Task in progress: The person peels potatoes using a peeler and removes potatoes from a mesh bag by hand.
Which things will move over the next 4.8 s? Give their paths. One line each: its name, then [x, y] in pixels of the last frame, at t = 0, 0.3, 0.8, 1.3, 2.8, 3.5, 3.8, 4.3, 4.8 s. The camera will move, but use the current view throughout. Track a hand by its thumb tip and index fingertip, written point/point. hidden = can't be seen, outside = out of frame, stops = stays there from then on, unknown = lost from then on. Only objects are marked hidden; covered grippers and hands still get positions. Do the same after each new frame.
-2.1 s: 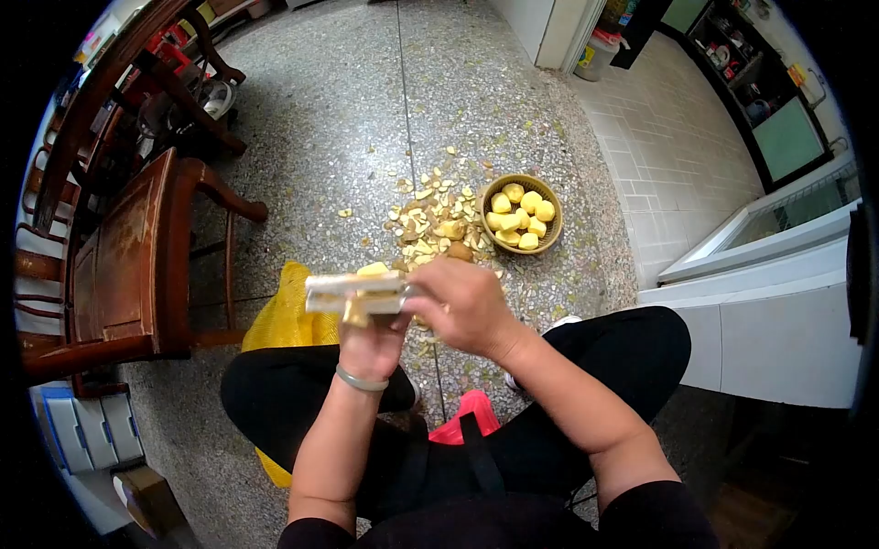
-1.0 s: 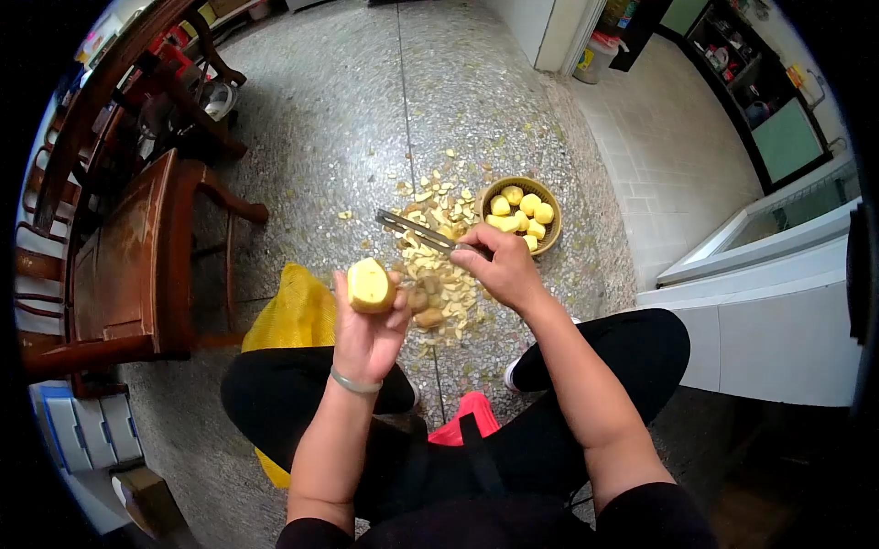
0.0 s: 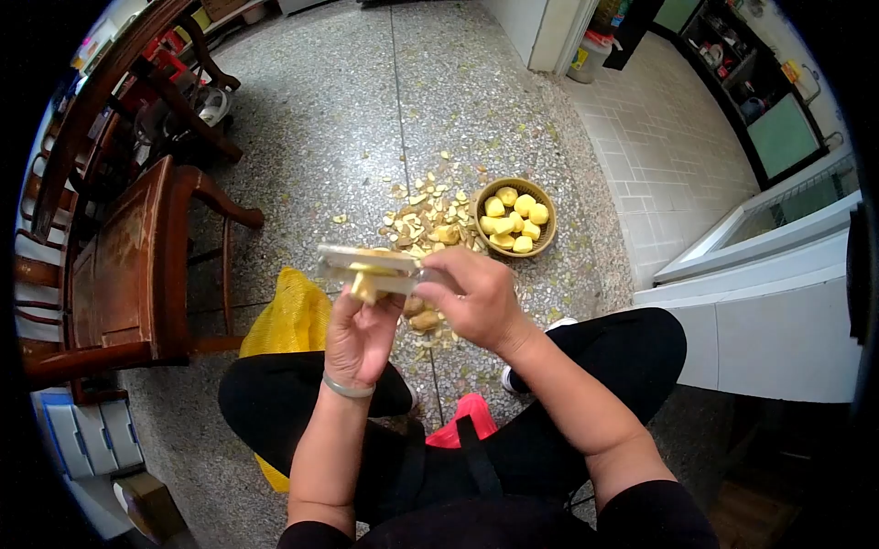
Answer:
metal peeler: [382, 269] [414, 256] [404, 256] [370, 290] [408, 248] [406, 240] [385, 270] [400, 253] [377, 273]
peeled yellow potato: [376, 274] [356, 290] [351, 296] [356, 293] [368, 293] [371, 275] [372, 290] [365, 284] [372, 296]
left hand: [353, 288]/[366, 253] [337, 313]/[359, 266] [330, 321]/[349, 268] [362, 309]/[358, 263] [348, 315]/[367, 270] [359, 297]/[364, 254] [362, 291]/[368, 261] [349, 292]/[360, 263] [355, 300]/[366, 271]
right hand: [420, 283]/[433, 266] [440, 271]/[449, 264] [436, 270]/[443, 263] [412, 296]/[421, 276] [436, 270]/[447, 265] [432, 261]/[439, 260] [413, 284]/[427, 271] [424, 275]/[436, 266] [415, 285]/[424, 269]

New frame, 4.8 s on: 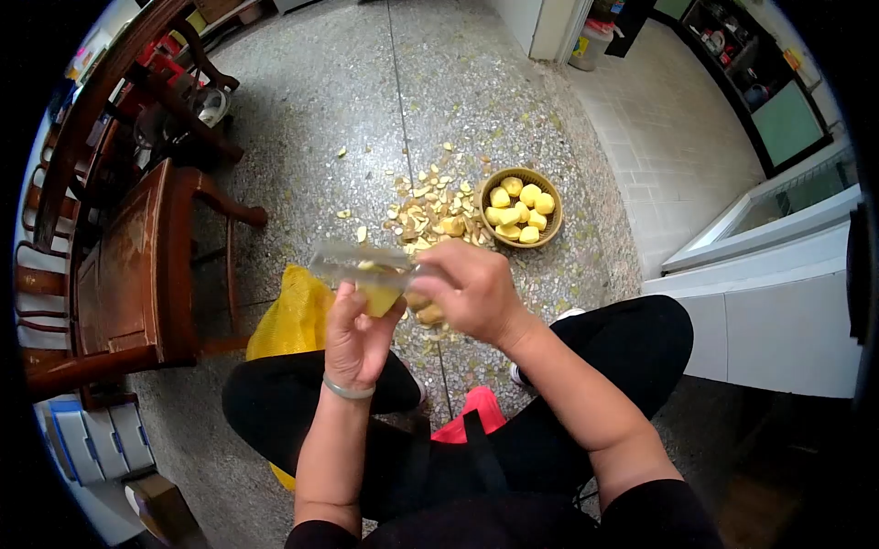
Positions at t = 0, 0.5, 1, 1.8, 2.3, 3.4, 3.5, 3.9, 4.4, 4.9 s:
metal peeler: [379, 268] [365, 289] [371, 282] [418, 235] [395, 259] [393, 276] [388, 260] [385, 253] [394, 246] [412, 241]
peeled yellow potato: [375, 291] [364, 285] [374, 300] [368, 298] [385, 291] [364, 285] [362, 285] [372, 277] [395, 288] [387, 277]
left hand: [357, 296]/[369, 266] [345, 294]/[357, 263] [355, 300]/[363, 263] [346, 321]/[353, 267] [370, 303]/[372, 264] [354, 300]/[344, 262] [349, 305]/[340, 262] [352, 301]/[350, 256] [390, 292]/[385, 257] [384, 287]/[375, 253]
right hand: [418, 279]/[427, 262] [407, 292]/[413, 270] [410, 293]/[422, 271] [445, 253]/[456, 250] [432, 273]/[440, 256] [425, 289]/[432, 281] [424, 286]/[428, 303] [425, 285]/[411, 274] [421, 280]/[401, 272] [436, 263]/[450, 256]

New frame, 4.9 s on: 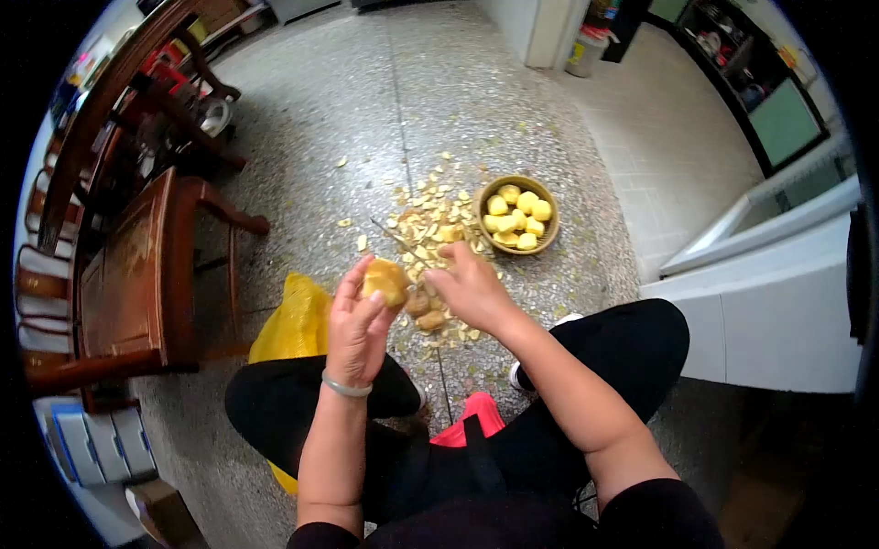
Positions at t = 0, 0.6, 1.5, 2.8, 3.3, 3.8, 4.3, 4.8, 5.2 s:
metal peeler: [408, 248] [414, 259] [376, 272] [390, 271] [402, 256] [401, 246] [410, 248] [420, 242] [420, 251]
peeled yellow potato: [383, 283] [362, 292] [367, 287] [359, 289] [367, 296] [373, 291] [367, 290] [376, 301] [418, 302]
left hand: [380, 292]/[372, 260] [357, 309]/[350, 268] [366, 300]/[357, 265] [352, 303]/[349, 264] [356, 317]/[352, 269] [376, 306]/[361, 263] [374, 311]/[351, 267] [371, 321]/[363, 269] [418, 315]/[379, 244]
right hand: [431, 269]/[446, 263] [441, 273]/[448, 265] [418, 283]/[423, 265] [431, 283]/[433, 265] [437, 273]/[438, 260] [438, 269]/[442, 255] [445, 266]/[450, 255] [452, 261]/[459, 250] [457, 268]/[468, 251]

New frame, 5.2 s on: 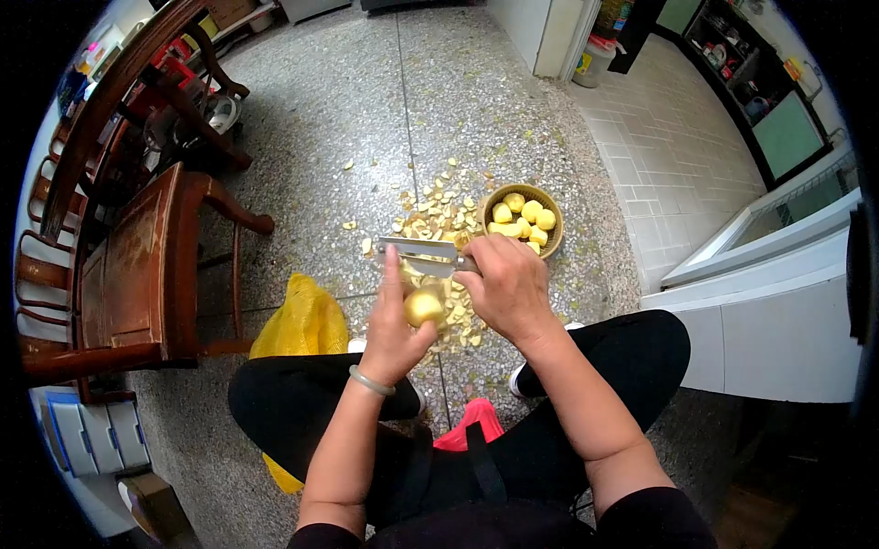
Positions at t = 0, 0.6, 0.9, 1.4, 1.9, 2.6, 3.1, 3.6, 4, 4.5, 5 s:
metal peeler: [429, 257] [426, 258] [429, 260] [437, 256] [427, 266] [428, 259] [518, 284] [488, 212] [241, 232] [208, 306] [182, 370]
peeled yellow potato: [424, 306] [409, 294] [401, 290] [402, 290] [374, 296] [410, 319] [517, 254] hidden hidden hidden hidden
yellow mesh bag: [302, 327] [302, 327] [302, 327] [302, 327] [302, 327] [302, 327] [302, 327] [302, 327] [222, 435] [300, 356] [296, 372]
left hand: [424, 319]/[388, 248] [415, 306]/[378, 251] [404, 300]/[388, 269] [402, 298]/[391, 261] [390, 281]/[376, 271] [390, 279]/[419, 296] [354, 294]/[354, 266] [256, 465]/[243, 466] [258, 465]/[252, 456] [191, 409]/[176, 381] [279, 425]/[278, 417]
right hand: [465, 274]/[476, 257] [463, 278]/[476, 265] [468, 275]/[478, 268] [476, 273]/[480, 269] [472, 277]/[472, 268] [420, 302]/[427, 289] [523, 245]/[517, 256] [462, 238]/[468, 226] [263, 302]/[257, 272] [229, 351]/[230, 340] [208, 415]/[206, 403]

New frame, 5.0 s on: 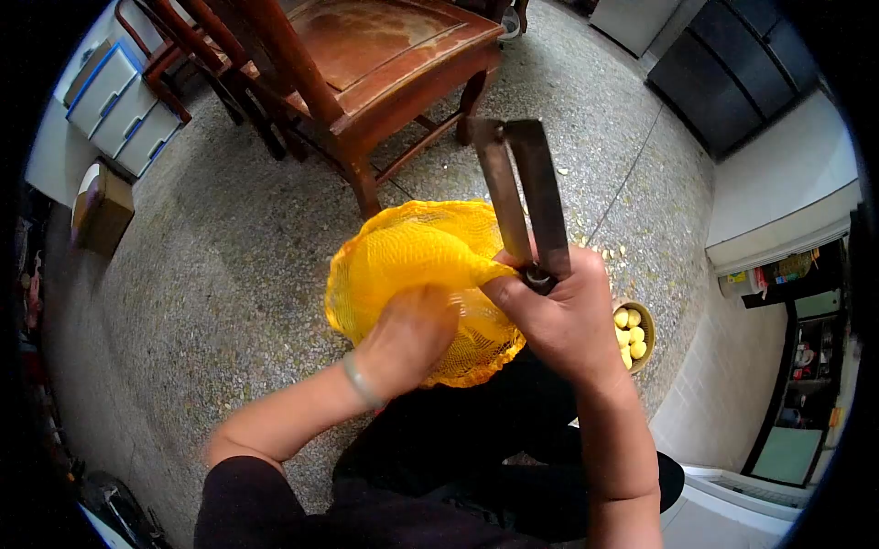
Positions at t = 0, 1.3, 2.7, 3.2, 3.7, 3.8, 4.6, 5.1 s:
metal peeler: [526, 213] [576, 210] [484, 212] [501, 231] [332, 310] [361, 298] [718, 340] [682, 344]
brown-skinned potato: hidden hidden hidden hidden hidden hidden [675, 332] [646, 370]
yellow mesh bag: [419, 274] [424, 304] [423, 278] [430, 253] [335, 285] [317, 299] [426, 248] [426, 248]
left hand: [442, 327]/[446, 318] [407, 331]/[420, 305] [405, 285]/[400, 270] [383, 285]/[377, 272] [331, 361]/[328, 341] [325, 382]/[324, 360] [683, 314]/[677, 306] [656, 375]/[648, 355]
right hand: [492, 279]/[496, 265] [511, 298]/[518, 281] [464, 273]/[462, 248] [477, 261]/[476, 241] [326, 352]/[316, 312] [341, 352]/[329, 303] [698, 364]/[704, 344] [663, 359]/[656, 358]

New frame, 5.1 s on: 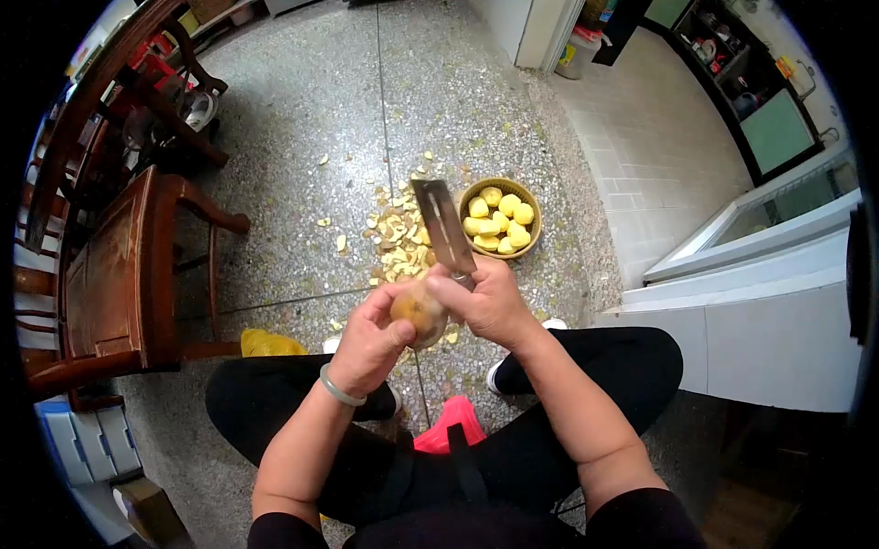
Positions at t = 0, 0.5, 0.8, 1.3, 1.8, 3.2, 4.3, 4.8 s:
metal peeler: [448, 236] [428, 229] [382, 249] [400, 241] [332, 315] [373, 265] [366, 280] [372, 254]
brown-skinned potato: [418, 316] [348, 292] [354, 303] [347, 300] [340, 301] [344, 321] [341, 310] [340, 293]
left hand: [411, 325]/[422, 288] [304, 287]/[357, 260] [306, 280]/[367, 265] [302, 278]/[365, 270] [306, 288]/[343, 281] [318, 295]/[355, 294] [318, 288]/[354, 285] [305, 278]/[339, 267]
right hand: [430, 283]/[431, 283] [405, 275]/[409, 272] [367, 303]/[373, 277] [408, 275]/[419, 263] [374, 322]/[374, 299] [396, 278]/[400, 264] [398, 287]/[399, 269] [388, 276]/[404, 264]

